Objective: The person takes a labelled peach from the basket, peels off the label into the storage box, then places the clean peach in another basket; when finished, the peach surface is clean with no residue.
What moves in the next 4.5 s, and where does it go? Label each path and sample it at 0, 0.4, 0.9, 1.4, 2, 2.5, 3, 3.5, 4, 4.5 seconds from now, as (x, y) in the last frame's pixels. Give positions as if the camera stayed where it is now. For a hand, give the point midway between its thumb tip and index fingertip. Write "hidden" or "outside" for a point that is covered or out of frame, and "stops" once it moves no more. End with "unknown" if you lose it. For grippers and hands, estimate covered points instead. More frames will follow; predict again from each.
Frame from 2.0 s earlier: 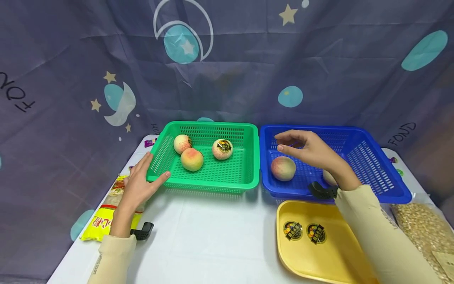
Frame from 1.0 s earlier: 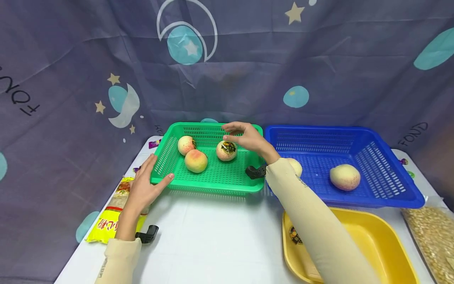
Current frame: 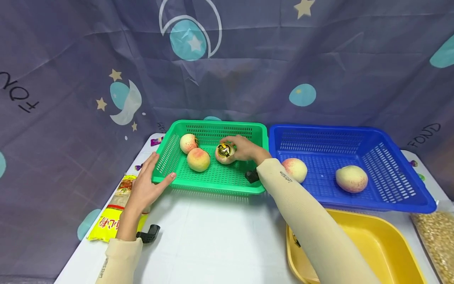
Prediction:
pale pink-speckled peach: (225, 154) (225, 155) (225, 157) (224, 147) (236, 155) (240, 187) (240, 237) (247, 280) (244, 266) (244, 230)
round black and gold label: (224, 150) (223, 151) (223, 153) (224, 143) (240, 150) (244, 184) hidden hidden hidden (233, 221)
right hand: (229, 152) (229, 154) (228, 155) (228, 146) (242, 154) (247, 188) (258, 214) outside (249, 272) (248, 234)

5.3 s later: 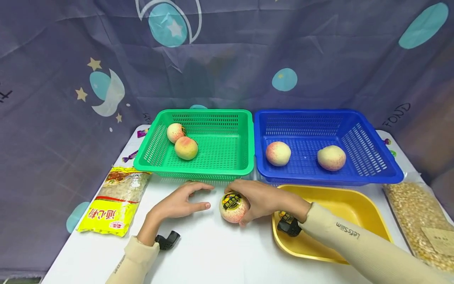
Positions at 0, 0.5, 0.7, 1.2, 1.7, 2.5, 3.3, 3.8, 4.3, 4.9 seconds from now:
round black and gold label: (231, 201) (234, 201) (236, 203) (236, 203) (236, 206) (245, 206) (297, 207) (300, 231) (298, 241) (298, 241)
left hand: (218, 198) (230, 205) (235, 205) (238, 208) (241, 210) stops
right hand: (239, 212) (244, 205) (244, 205) (248, 201) (247, 203) (253, 200) (307, 201) (307, 227) (309, 238) (321, 231)

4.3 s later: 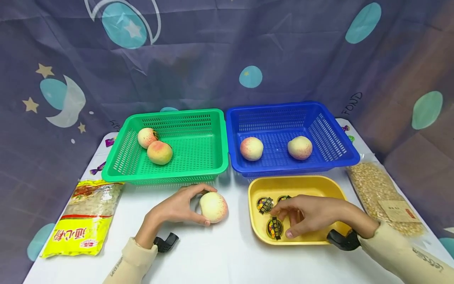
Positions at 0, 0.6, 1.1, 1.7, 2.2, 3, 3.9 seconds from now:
pale pink-speckled peach: (214, 207) (214, 210) (216, 212) (241, 160) (270, 118) (283, 133) (279, 154)
left hand: (219, 210) (220, 212) (221, 212) (246, 159) (277, 116) (292, 132) (288, 151)
right hand: (285, 226) (294, 218) (331, 150) (341, 144) stops

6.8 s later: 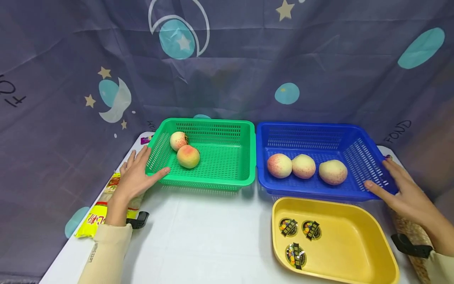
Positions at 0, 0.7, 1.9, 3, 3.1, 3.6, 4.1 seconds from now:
right hand: (384, 170) (314, 151) (212, 136) (197, 148) (195, 150) (193, 150) (188, 159)

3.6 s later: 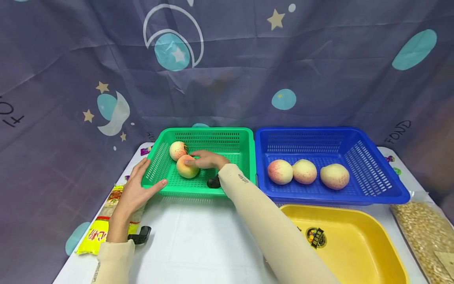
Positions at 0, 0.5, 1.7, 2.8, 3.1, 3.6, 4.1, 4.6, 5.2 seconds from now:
yellow-orange peach: (187, 166) (185, 172) (201, 157) (244, 203) (243, 224) (237, 239) (237, 233) (239, 233) (239, 237)
round black and gold label: hidden hidden (203, 147) (246, 194) (245, 215) (235, 229) (237, 225) (241, 227) (243, 233)
right hand: (193, 159) (188, 168) (205, 154) (247, 201) (246, 223) (240, 238) (242, 233) (245, 230) (240, 232)

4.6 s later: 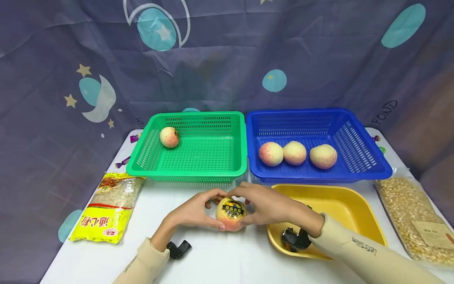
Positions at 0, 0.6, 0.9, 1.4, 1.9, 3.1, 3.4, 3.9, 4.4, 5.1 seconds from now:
yellow-orange peach: (231, 215) (231, 219) (231, 217) (231, 216) (231, 216) (231, 215) (231, 215) (228, 215) (233, 194) (259, 132)
round black and gold label: (233, 209) (235, 215) (236, 213) (271, 204) (308, 215) (320, 241) stops
left hand: (234, 214) (233, 217) (233, 216) (233, 216) (234, 215) (233, 215) (233, 215) (230, 213) (235, 193) (263, 130)
right hand: (237, 211) (232, 214) (238, 208) (275, 195) (316, 213) (332, 239) (333, 236) (354, 197) (368, 157) (371, 156)

